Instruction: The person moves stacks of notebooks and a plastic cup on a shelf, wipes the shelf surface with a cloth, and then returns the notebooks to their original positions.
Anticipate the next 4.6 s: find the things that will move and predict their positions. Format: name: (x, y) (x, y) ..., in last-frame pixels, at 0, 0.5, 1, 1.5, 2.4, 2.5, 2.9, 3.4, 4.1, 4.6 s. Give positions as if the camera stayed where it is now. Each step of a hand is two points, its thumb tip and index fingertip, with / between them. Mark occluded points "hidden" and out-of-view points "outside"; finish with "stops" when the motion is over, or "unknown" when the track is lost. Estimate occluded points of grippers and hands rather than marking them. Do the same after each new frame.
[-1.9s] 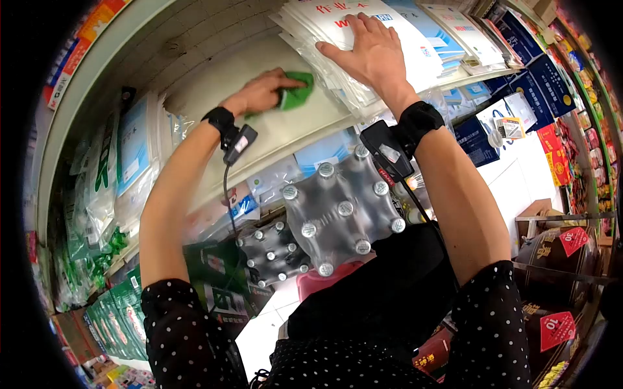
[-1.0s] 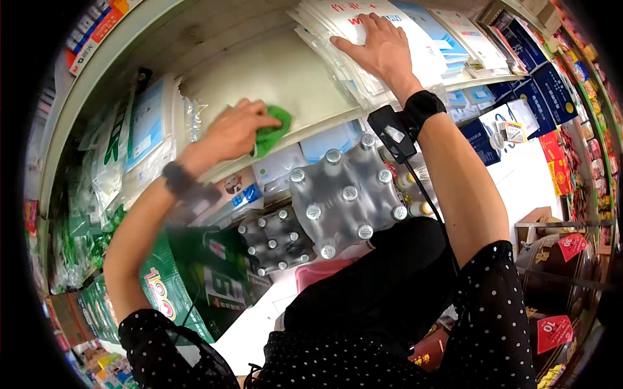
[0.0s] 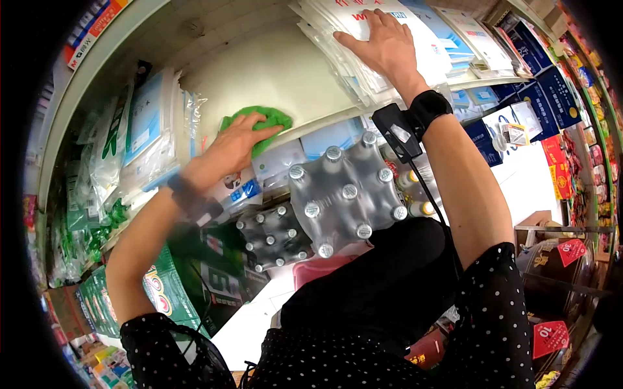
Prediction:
green cleaning cloth: (258, 124) (273, 62) (273, 34) (268, 46) (223, 66) (216, 66) (215, 60) (248, 95) (223, 92) (225, 77)
left hand: (250, 141)/(281, 129) (279, 76)/(299, 57) (289, 38)/(296, 27) (282, 54)/(290, 39) (241, 70)/(239, 54) (234, 66)/(231, 51) (217, 63)/(218, 48) (242, 107)/(258, 89) (231, 102)/(227, 82) (231, 90)/(234, 69)

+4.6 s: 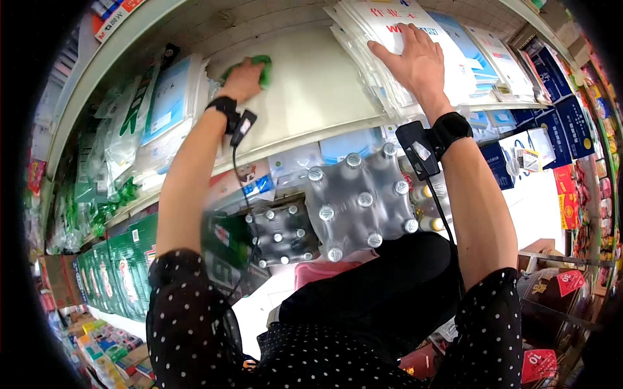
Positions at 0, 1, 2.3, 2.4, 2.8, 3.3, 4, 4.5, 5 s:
green cleaning cloth: (252, 71) (304, 47) (306, 111) (312, 108) (336, 95) (311, 81) (310, 70) (285, 44) (243, 63)
left hand: (257, 84)/(262, 64) (304, 60)/(320, 45) (290, 126)/(323, 121) (300, 123)/(334, 119) (326, 109)/(358, 107) (310, 92)/(335, 80) (306, 82)/(327, 68) (283, 56)/(293, 41) (265, 57)/(261, 59)

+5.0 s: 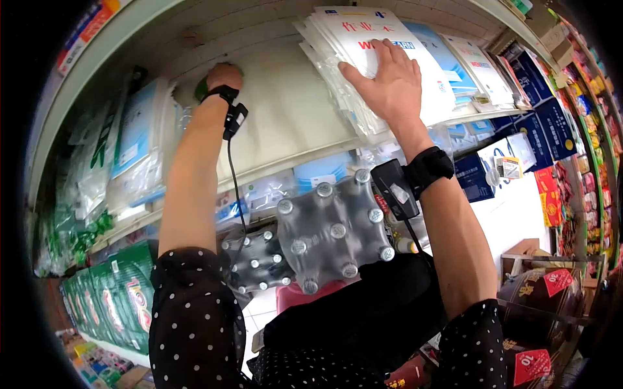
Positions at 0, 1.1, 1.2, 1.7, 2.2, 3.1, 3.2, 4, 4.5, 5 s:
green cleaning cloth: (212, 84) (210, 71) (213, 73) (243, 126) (217, 77) (227, 91) (235, 104) (241, 153) (268, 88) (277, 57)
left hand: (234, 77)/(230, 79) (220, 76)/(217, 66) (223, 78)/(224, 68) (237, 146)/(259, 118) (229, 86)/(231, 68) (229, 111)/(242, 86) (232, 126)/(251, 97) (232, 174)/(253, 149) (261, 101)/(285, 83) (275, 68)/(284, 56)

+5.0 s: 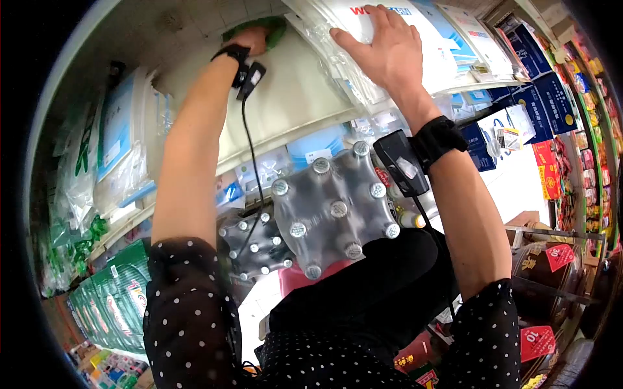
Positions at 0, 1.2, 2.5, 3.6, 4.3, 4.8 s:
green cleaning cloth: (261, 32) (269, 44) (261, 21) (306, 116) (230, 147) (272, 117)
left hand: (259, 43)/(269, 30) (264, 58)/(282, 43) (272, 29)/(276, 19) (318, 112)/(342, 107) (232, 165)/(240, 139) (277, 140)/(306, 115)

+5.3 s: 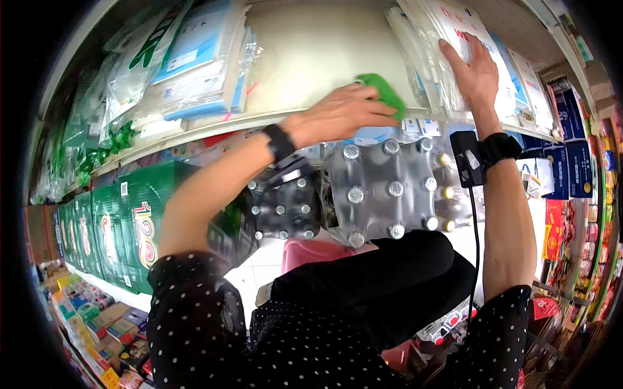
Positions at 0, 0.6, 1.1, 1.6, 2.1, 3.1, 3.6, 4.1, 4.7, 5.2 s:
green cleaning cloth: (382, 95) (245, 133) (333, 125) (251, 131) (352, 124) (373, 126) (383, 128) (264, 136) (211, 152) (217, 173)
left hand: (360, 121)/(396, 123) (241, 153)/(248, 125) (322, 140)/(353, 113) (250, 147)/(259, 121) (329, 134)/(348, 114) (418, 140)/(432, 131) (365, 124)/(382, 120) (246, 151)/(260, 128) (208, 164)/(204, 145) (210, 165)/(208, 157)

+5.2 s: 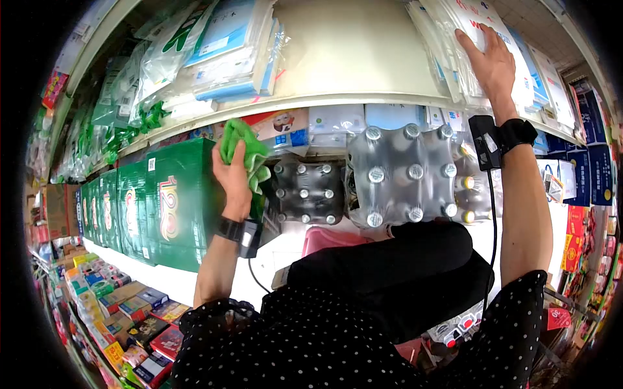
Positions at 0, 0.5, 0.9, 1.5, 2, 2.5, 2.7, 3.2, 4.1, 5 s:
green cleaning cloth: (244, 151) (244, 132) (274, 123) (294, 150) (280, 122) (317, 164) (299, 157) (299, 111) (292, 132) (259, 130)
left hand: (238, 142)/(236, 136) (242, 130)/(229, 116) (274, 127)/(265, 107) (295, 139)/(297, 133) (276, 120)/(274, 107) (312, 158)/(320, 148) (301, 148)/(293, 138) (305, 122)/(313, 106) (272, 107)/(278, 106) (239, 111)/(243, 111)

